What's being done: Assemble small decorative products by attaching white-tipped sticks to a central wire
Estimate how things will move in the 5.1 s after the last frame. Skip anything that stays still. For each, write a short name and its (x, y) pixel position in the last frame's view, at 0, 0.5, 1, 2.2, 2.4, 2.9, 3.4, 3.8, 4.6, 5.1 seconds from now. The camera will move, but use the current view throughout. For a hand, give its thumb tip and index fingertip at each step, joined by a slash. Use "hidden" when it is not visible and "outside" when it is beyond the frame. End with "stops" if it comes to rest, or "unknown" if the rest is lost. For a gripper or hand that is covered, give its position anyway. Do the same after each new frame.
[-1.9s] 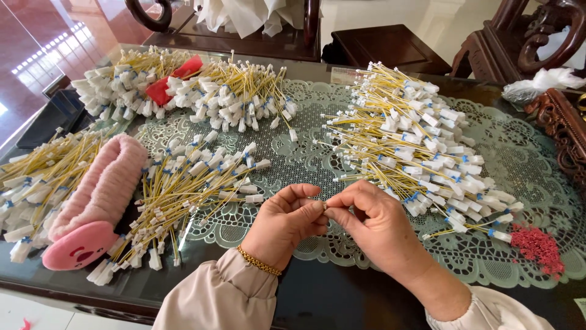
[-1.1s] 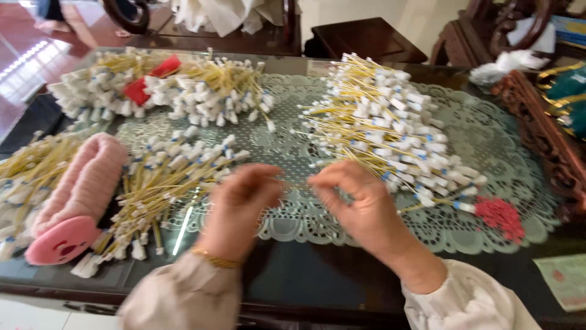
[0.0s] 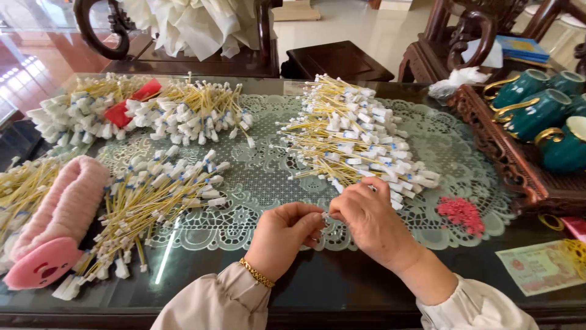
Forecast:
yellow wire with white connectors: (327, 215) (328, 213) (314, 216) (322, 210) (324, 211) (327, 215) (298, 206) (284, 208) stops
left hand: (320, 216)/(324, 216) (298, 212)/(303, 209) (287, 210)/(292, 210) (280, 214)/(284, 209) (283, 214)/(287, 213) (287, 212)/(292, 209) (281, 207)/(285, 204) (279, 207)/(282, 202) (279, 210)/(276, 198) (276, 207)/(275, 195)
right hand: (342, 211)/(337, 217) (349, 234)/(353, 204) (344, 234)/(345, 221) (443, 230)/(441, 224) (443, 231)/(441, 231) (406, 233)/(402, 225) (312, 210)/(307, 207) (289, 209)/(283, 207) (286, 212)/(282, 195) (284, 209)/(281, 205)

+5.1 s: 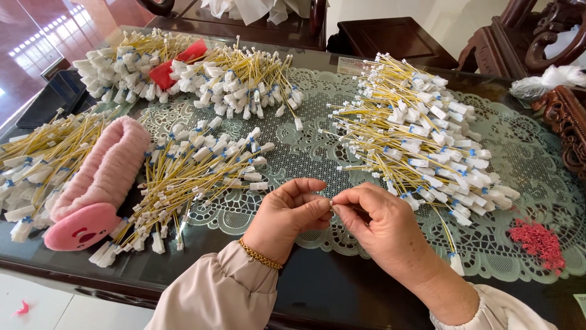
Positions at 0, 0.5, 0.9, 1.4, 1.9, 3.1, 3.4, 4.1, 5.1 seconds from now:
yellow wire with white connectors: (331, 204) (331, 205) (332, 208) (332, 207) (322, 194) hidden hidden hidden hidden
yellow wire with white connectors: hidden hidden hidden hidden hidden hidden hidden (389, 180) (380, 191)
left hand: (325, 203)/(323, 188) (324, 203)/(324, 187) (327, 207)/(326, 190) (327, 208)/(327, 189) (304, 194)/(308, 176) (349, 191)/(355, 175) (342, 188)/(348, 170) (347, 185)/(346, 171) (335, 175)/(341, 171)
right hand: (337, 208)/(335, 204) (338, 209)/(335, 206) (336, 212)/(332, 209) (340, 212)/(335, 211) (351, 209)/(341, 197) (389, 187)/(403, 185) (400, 193)/(409, 187) (426, 207)/(413, 202) (419, 216)/(420, 204)

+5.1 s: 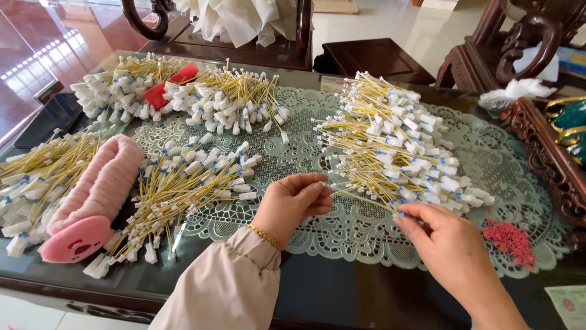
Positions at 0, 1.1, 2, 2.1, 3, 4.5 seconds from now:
yellow wire with white connectors: (363, 199) (358, 243) (357, 242) (357, 242) (360, 244) (332, 212)
left hand: (321, 186)/(326, 182) (319, 217)/(319, 220) (316, 214)/(320, 212) (316, 214)/(320, 211) (319, 215)/(323, 213) (322, 208)/(319, 195)
right hand: (399, 221)/(400, 210) (491, 269)/(493, 247) (510, 274)/(491, 260) (503, 276)/(486, 260) (482, 263)/(480, 267) (342, 220)/(340, 214)

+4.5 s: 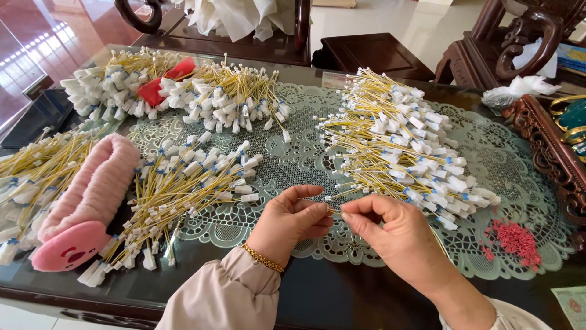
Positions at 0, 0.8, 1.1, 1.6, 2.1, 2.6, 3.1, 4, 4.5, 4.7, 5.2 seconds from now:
right hand: (347, 218)/(344, 213) (341, 218)/(340, 214) (348, 214)/(345, 209) (344, 227)/(340, 217) (344, 218)/(340, 210) (340, 215)/(335, 208) (337, 216)/(337, 211) (338, 218)/(337, 217) (336, 220)/(333, 215) (340, 215)/(335, 214) (335, 217)/(330, 214)

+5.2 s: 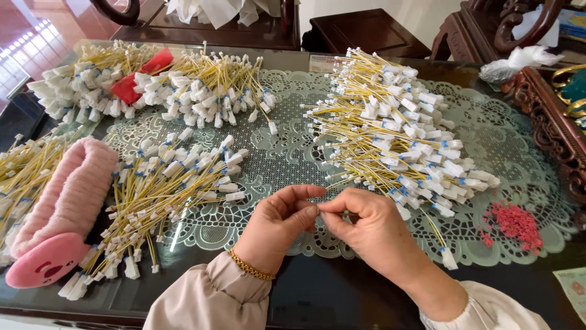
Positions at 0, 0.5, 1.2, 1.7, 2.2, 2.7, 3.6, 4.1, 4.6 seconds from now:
yellow wire with white connectors: (318, 209) (152, 238) hidden hidden hidden hidden hidden hidden hidden
yellow wire with white connectors: hidden hidden (348, 183) (345, 194) (334, 205) (363, 218) (363, 221) (352, 217) (337, 211)
left hand: (317, 209)/(322, 194) (157, 192)/(139, 175) (320, 198)/(316, 177) (315, 193)/(321, 185) (316, 204)/(319, 206) (315, 207)/(320, 203) (319, 208)/(324, 205) stops
right hand: (324, 216)/(319, 214) (402, 167)/(395, 157) (370, 189)/(374, 193) (365, 204)/(375, 204) (344, 214)/(341, 164) (519, 259)/(513, 241) (497, 227)/(490, 223) (392, 234)/(382, 233) (355, 222)/(349, 217)

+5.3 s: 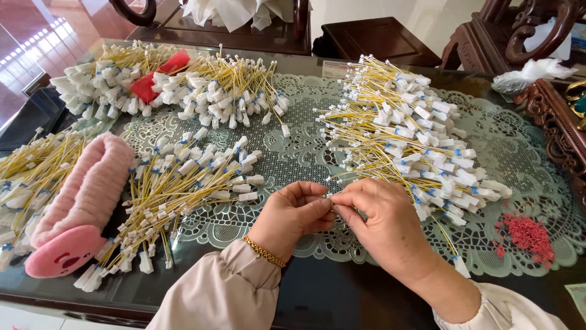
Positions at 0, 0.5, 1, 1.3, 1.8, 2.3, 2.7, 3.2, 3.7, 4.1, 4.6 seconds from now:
yellow wire with white connectors: (332, 205) (331, 202) (332, 202) (332, 204) (332, 201) (332, 205) (335, 208) (330, 201) (139, 209) hidden hidden
yellow wire with white connectors: hidden hidden hidden hidden hidden hidden hidden hidden hidden (371, 164) (356, 174)
left hand: (327, 201)/(324, 193) (325, 200)/(322, 191) (325, 200)/(322, 188) (327, 204)/(324, 189) (324, 202)/(322, 187) (328, 206)/(325, 190) (330, 209)/(328, 189) (328, 204)/(323, 180) (132, 195)/(132, 182) (309, 183)/(319, 171) (332, 195)/(336, 180)
right hand: (336, 206)/(333, 200) (338, 205)/(336, 201) (338, 205)/(338, 200) (338, 208)/(337, 205) (337, 205)/(337, 201) (338, 211)/(335, 205) (341, 210)/(337, 211) (336, 204)/(334, 196) (398, 167)/(396, 160) (395, 167)/(399, 169) (385, 182)/(381, 176)

